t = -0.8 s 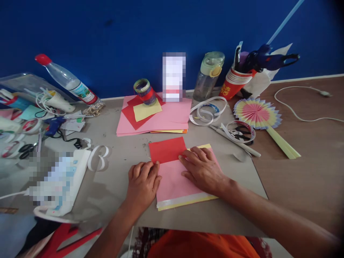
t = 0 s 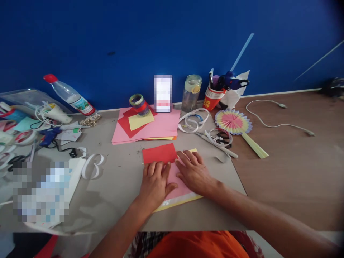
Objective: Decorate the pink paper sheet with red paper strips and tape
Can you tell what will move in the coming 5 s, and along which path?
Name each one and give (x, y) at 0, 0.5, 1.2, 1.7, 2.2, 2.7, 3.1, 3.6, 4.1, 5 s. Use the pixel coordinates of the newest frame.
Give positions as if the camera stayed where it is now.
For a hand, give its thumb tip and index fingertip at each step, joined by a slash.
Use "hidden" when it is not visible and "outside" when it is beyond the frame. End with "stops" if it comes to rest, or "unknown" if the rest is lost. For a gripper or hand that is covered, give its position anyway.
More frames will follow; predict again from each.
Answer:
pink paper sheet with yellow edges: (177, 182) (177, 182) (177, 182) (177, 182) (177, 182) (177, 182) (182, 183) (182, 188) (184, 188) (185, 195)
red paper rectangle: (160, 154) (160, 154) (160, 154) (160, 154) (162, 156) (163, 160) (168, 164) (167, 173) (166, 170) (155, 171)
silver utility knife: (219, 146) (219, 146) (219, 146) (214, 141) (205, 155) (196, 157) (197, 160) (195, 161) (194, 163) (192, 165)
left hand: (176, 184)/(169, 164) (155, 182)/(152, 169) (165, 179)/(163, 168) (176, 191)/(175, 171) (163, 155)/(164, 144) (159, 150)/(161, 153) (159, 166)/(163, 167) (165, 180)/(169, 182) (160, 174)/(167, 174) (179, 190)/(175, 167)
right hand: (177, 173)/(175, 162) (176, 173)/(175, 161) (214, 151)/(205, 144) (226, 148)/(222, 146) (212, 159)/(204, 162) (205, 161)/(197, 159) (207, 163)/(198, 162) (204, 162)/(197, 164) (204, 163)/(196, 165) (203, 164)/(193, 161)

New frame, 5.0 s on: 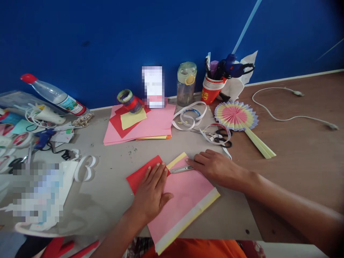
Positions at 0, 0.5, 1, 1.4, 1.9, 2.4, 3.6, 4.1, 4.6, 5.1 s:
pink paper sheet with yellow edges: (178, 199) (178, 199) (178, 199) (176, 199) (175, 199) (176, 200) (175, 199) (176, 202) (176, 203) (171, 207)
red paper rectangle: (145, 175) (145, 174) (144, 174) (144, 172) (144, 173) (144, 174) (148, 173) (154, 180) (152, 185) (153, 185)
silver utility knife: (185, 169) (183, 170) (182, 171) (178, 175) (173, 178) (166, 184) (187, 176) (186, 177) (183, 175) hidden
left hand: (172, 194)/(168, 169) (173, 196)/(169, 168) (172, 196)/(168, 168) (167, 194)/(168, 167) (161, 188)/(168, 169) (160, 186)/(168, 170) (160, 175)/(166, 165) (152, 165)/(155, 168) (147, 169)/(150, 171) (148, 170)/(151, 172)
right hand: (199, 166)/(188, 163) (199, 169)/(185, 168) (201, 170)/(187, 170) (195, 173)/(182, 173) (191, 173)/(177, 177) (181, 179)/(168, 184) (214, 176)/(195, 176) (213, 179)/(194, 178) (205, 177)/(190, 175) (172, 188)/(166, 190)

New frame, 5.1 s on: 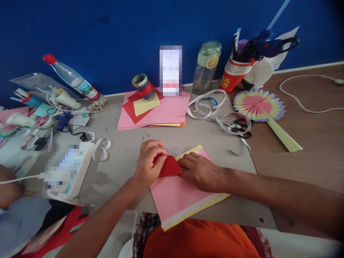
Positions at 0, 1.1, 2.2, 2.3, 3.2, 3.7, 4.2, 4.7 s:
red paper rectangle: (167, 167) (161, 163) (159, 166) stops
left hand: (162, 153)/(165, 155) (144, 179)/(157, 169) (151, 199)/(154, 179) (152, 199)/(154, 179) (155, 221)/(157, 200) (161, 229)/(160, 201) (160, 229)/(160, 202) (153, 211)/(152, 183)
right hand: (184, 172)/(178, 174) (182, 178)/(172, 178) (182, 184)/(172, 184) (182, 185)/(172, 185) (180, 182)/(168, 182) (180, 182)/(169, 181) (179, 182)/(169, 183) (180, 183)/(171, 186)

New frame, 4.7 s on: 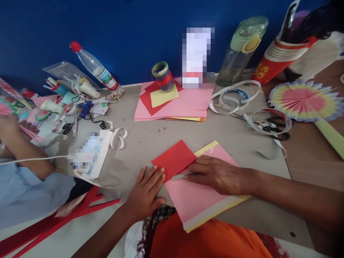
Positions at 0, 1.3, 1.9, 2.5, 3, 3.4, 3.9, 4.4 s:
pink paper sheet with yellow edges: (204, 185) (197, 182) (188, 175) (178, 170) (190, 175) (192, 176) stops
red paper rectangle: (174, 160) (173, 150) (170, 146) (159, 126) (144, 126) stops
silver utility knife: (182, 176) (220, 142) (224, 142) (235, 146) stops
left hand: (166, 202)/(166, 175) (156, 173)/(164, 161) (154, 156)/(156, 151) (144, 139)/(147, 140) (152, 158)/(158, 151) (163, 160)/(166, 158) (164, 158)/(166, 158) (165, 158)/(166, 160)
right hand: (198, 180)/(187, 181) (241, 156)/(223, 145) (242, 152)/(228, 141) (200, 174)/(188, 165) (210, 172)/(200, 170) (209, 168)/(199, 165) (208, 163)/(206, 168) (211, 165)/(205, 167)

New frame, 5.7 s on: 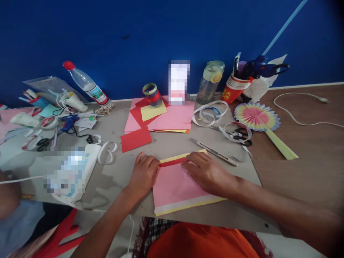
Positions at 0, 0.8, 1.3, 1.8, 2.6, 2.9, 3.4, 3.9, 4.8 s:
pink paper sheet with yellow edges: (185, 183) (186, 182) (185, 182) (186, 181) (179, 189) stops
red paper rectangle: (136, 139) (136, 139) (136, 139) (136, 139) (136, 139) (135, 137) (154, 141) (216, 198) (208, 188)
left hand: (158, 165)/(160, 166) (158, 164)/(160, 165) (169, 180)/(170, 167) (179, 192)/(180, 176) (164, 187)/(165, 180) (145, 143)/(146, 142) (157, 153)/(158, 153) (190, 200)/(196, 193) (198, 203)/(197, 185)
right hand: (190, 169)/(183, 167) (177, 185)/(169, 166) (195, 178)/(189, 162) (202, 184)/(193, 172) (209, 199)/(197, 197) (203, 200)/(196, 202) (196, 190)/(186, 173) (205, 176)/(199, 174) (213, 171)/(208, 154)

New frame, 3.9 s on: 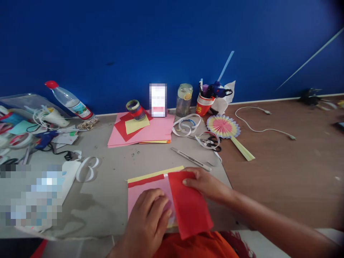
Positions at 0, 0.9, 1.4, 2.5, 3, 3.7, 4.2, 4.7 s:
red paper rectangle: (189, 202) (185, 194) (181, 194) (181, 180) (185, 191) (183, 191) (182, 182) (185, 180)
left hand: (166, 208)/(171, 200) (179, 212)/(177, 194) (171, 205)/(172, 199) (170, 203)/(172, 189) (168, 195)/(170, 189) (161, 187)/(162, 178) (163, 182)/(165, 177) (163, 190)/(168, 184)
right hand: (181, 183)/(177, 182) (191, 178)/(185, 162) (187, 178)/(183, 168) (191, 169)/(192, 158) (201, 183)/(195, 169) (201, 186)/(190, 172) (201, 182)/(190, 179) (203, 180)/(193, 178)

